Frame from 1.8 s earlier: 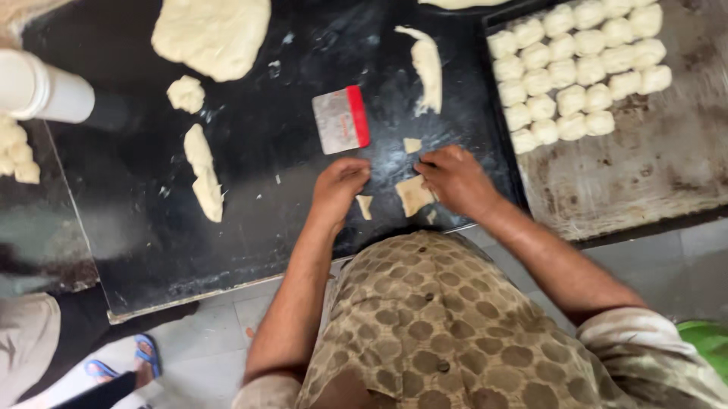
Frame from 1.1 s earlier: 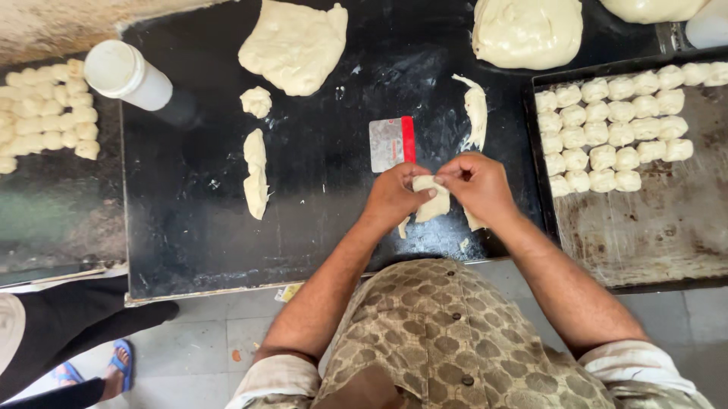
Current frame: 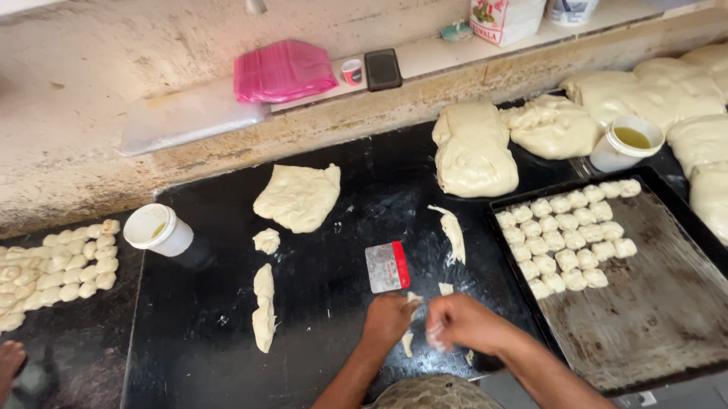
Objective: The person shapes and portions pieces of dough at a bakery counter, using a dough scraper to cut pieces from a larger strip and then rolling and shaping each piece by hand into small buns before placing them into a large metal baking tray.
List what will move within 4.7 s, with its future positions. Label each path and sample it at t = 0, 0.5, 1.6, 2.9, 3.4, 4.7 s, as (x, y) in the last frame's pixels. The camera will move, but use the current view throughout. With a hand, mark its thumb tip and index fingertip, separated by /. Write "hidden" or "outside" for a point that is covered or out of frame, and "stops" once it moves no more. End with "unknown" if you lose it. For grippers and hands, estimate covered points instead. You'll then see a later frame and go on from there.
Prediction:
small dough piece: (413, 299) (421, 295) (485, 256) (602, 194) stops
small dough piece: (447, 321) (447, 321) (447, 321) (426, 310) (389, 296) (411, 275)
left hand: (412, 304)/(409, 308) (428, 307)/(412, 264) (391, 289)/(396, 284) (425, 309)/(423, 294) (378, 282)/(385, 285) (422, 280)/(419, 272)
right hand: (436, 337)/(437, 332) (438, 282)/(442, 290) (490, 260)/(504, 242) (434, 298)/(435, 296) (452, 246)/(443, 241) (423, 279)/(421, 266)

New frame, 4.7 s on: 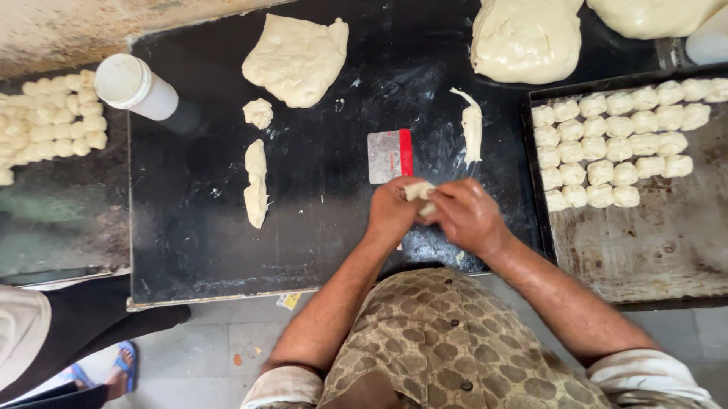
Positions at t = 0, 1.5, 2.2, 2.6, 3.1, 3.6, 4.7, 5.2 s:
thick dough strip: (256, 183) (256, 183) (256, 183) (256, 183) (256, 183) (301, 172) (471, 210) (467, 209)
small dough piece: (420, 195) (437, 190) (460, 199) outside outside stops
left hand: (432, 203)/(430, 192) (432, 204)/(433, 166) (433, 202)/(446, 197) (399, 198)/(405, 191) (399, 201)/(403, 196) (324, 177)/(297, 175) (466, 230)/(467, 191) (436, 215)/(425, 207)
right hand: (431, 208)/(432, 194) (453, 175)/(459, 185) (457, 208)/(468, 183) outside outside (578, 219)/(573, 213) (513, 209)/(512, 202) (486, 238)/(469, 219)

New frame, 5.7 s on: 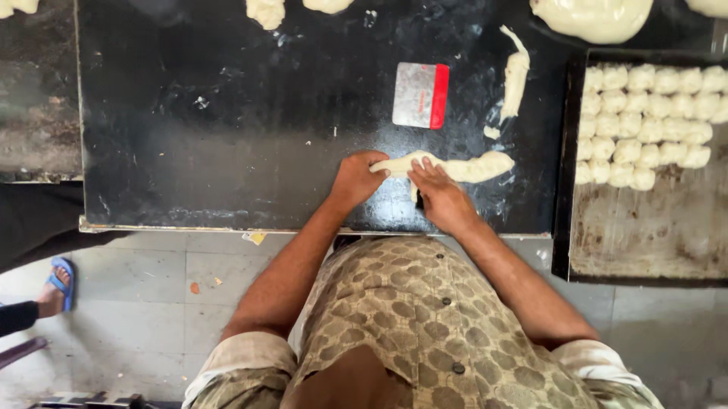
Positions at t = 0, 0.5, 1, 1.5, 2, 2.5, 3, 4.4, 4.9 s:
dough scraper with red handle: (421, 95) (421, 95) (424, 81) (440, 133) (490, 156) (434, 113) (374, 57) stops
thick dough strip: (444, 168) (446, 163) (424, 154) stops
soft dough strip with thin tail: (515, 77) (515, 77) (515, 77) (515, 77) (515, 77) (515, 77) (495, 66) (511, 25) (487, 66)
small dough piece: hidden hidden hidden (377, 156) (346, 168) (356, 175) (336, 141) (371, 117) (385, 123)
left hand: (386, 173)/(384, 161) (312, 166)/(305, 158) (309, 162)/(304, 156) (320, 158)/(316, 153) (339, 159)/(329, 151) (353, 174)/(345, 168) (335, 140)/(327, 124) (373, 121)/(369, 107) (385, 124)/(381, 112)
right hand: (426, 193)/(411, 169) (379, 172)/(371, 162) (420, 74)/(449, 48) (445, 132)/(453, 108) (489, 147)/(503, 123) (443, 99)/(458, 79) (499, 101)/(492, 91) (492, 66)/(495, 58) (479, 82)/(479, 84)

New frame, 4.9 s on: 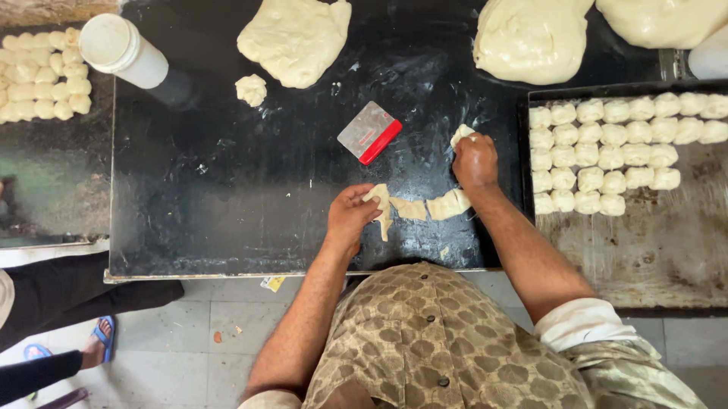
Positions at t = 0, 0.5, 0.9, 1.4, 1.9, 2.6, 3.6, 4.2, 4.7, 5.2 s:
soft dough strip with thin tail: (462, 136) (446, 150) stops
small dough piece: (377, 197) (378, 192) (402, 202) (404, 201) (408, 203) (448, 213) (672, 153) stops
small dough piece: (381, 221) (381, 221) (381, 221) (381, 221) (381, 221) (381, 221) (380, 206) (381, 196) (391, 187) (381, 186)
left hand: (376, 198)/(373, 186) (374, 202)/(372, 187) (390, 208)/(390, 189) (397, 199)/(404, 190) (405, 213)/(404, 186) (401, 212)/(409, 203) (380, 207)/(375, 197) (386, 204)/(380, 193) (395, 194)/(398, 181) (379, 190)/(374, 190)
right hand: (460, 147)/(460, 150) (422, 178)/(431, 175) (407, 200)/(409, 188) (411, 215)/(406, 211) (418, 202)/(418, 197) (451, 223)/(463, 203) (471, 177)/(472, 174) (385, 206)/(392, 194) (401, 186)/(389, 179) (382, 229)/(385, 225)

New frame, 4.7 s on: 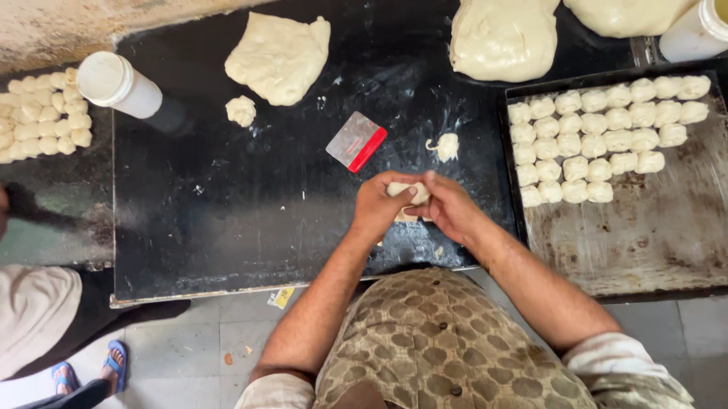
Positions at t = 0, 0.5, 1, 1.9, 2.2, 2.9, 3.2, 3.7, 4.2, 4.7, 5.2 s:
small dough piece: (408, 192) (397, 193) (400, 199) (427, 216) (656, 172) (672, 149) stops
small dough piece: (416, 223) (416, 223) (416, 223) (416, 223) (416, 223) (416, 223) (420, 215) (353, 216) (346, 220) (320, 226) (319, 233)
left hand: (415, 197)/(417, 185) (398, 196)/(392, 196) (396, 213)/(390, 178) (414, 215)/(419, 208) (398, 211)/(401, 205) (387, 201)/(376, 197) (417, 222)/(404, 206) (346, 227)/(347, 205) (343, 227)/(341, 212) (313, 231)/(312, 218) (313, 235)/(313, 223)
right hand: (421, 189)/(409, 183) (407, 230)/(410, 226) (420, 198)/(414, 196) (428, 223)/(435, 202) (663, 180)/(708, 169) (663, 147)/(661, 150) (459, 183)/(457, 180) (450, 161)/(449, 143) (453, 80)/(458, 61) (473, 82)/(473, 75) (462, 72)/(460, 66)

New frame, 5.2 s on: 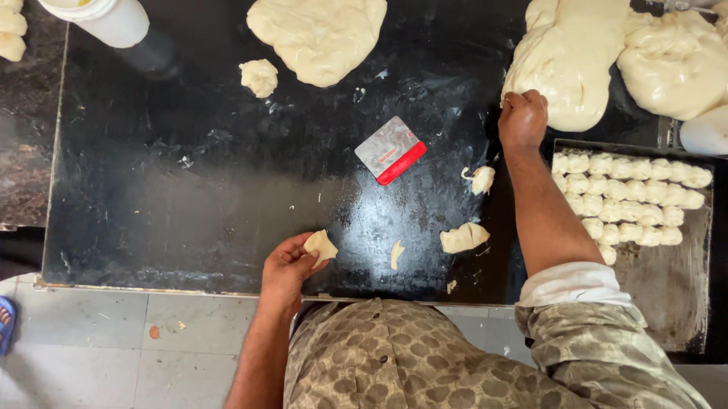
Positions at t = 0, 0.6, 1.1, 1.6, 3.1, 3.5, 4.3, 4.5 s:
small dough piece: (320, 247) (337, 245) (390, 231) (333, 252) (353, 235) (347, 240) (414, 239) (416, 248)
left hand: (316, 252)/(316, 236) (336, 250)/(336, 234) (392, 237)/(393, 221) (333, 258)/(332, 242) (357, 242)/(356, 226) (355, 244)/(350, 227) (414, 256)/(416, 240) (412, 265)/(422, 246)
right hand: (509, 103)/(510, 95) (522, 132)/(523, 133) (521, 112)/(524, 104) (515, 91)/(513, 91) (519, 129)/(519, 121) (516, 111)/(516, 108) (439, 269)/(442, 243) (436, 260)/(437, 241)

